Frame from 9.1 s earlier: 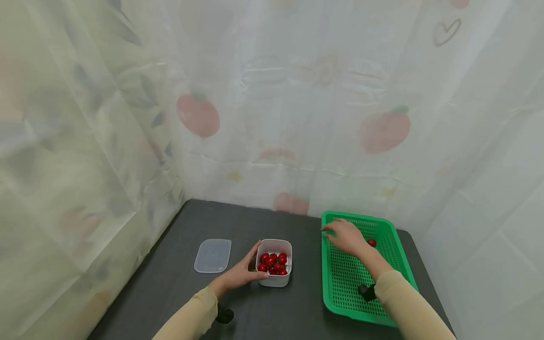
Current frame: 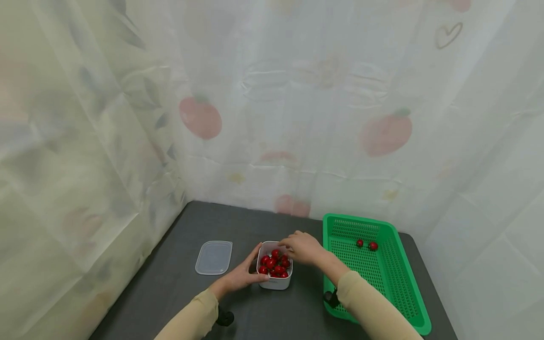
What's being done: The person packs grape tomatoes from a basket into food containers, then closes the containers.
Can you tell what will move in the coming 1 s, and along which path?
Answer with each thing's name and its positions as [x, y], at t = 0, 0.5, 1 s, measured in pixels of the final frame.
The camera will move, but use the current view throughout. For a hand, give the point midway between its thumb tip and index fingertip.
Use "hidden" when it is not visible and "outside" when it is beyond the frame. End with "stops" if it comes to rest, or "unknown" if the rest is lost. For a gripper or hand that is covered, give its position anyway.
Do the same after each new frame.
right hand: [276, 251] [295, 243] unknown

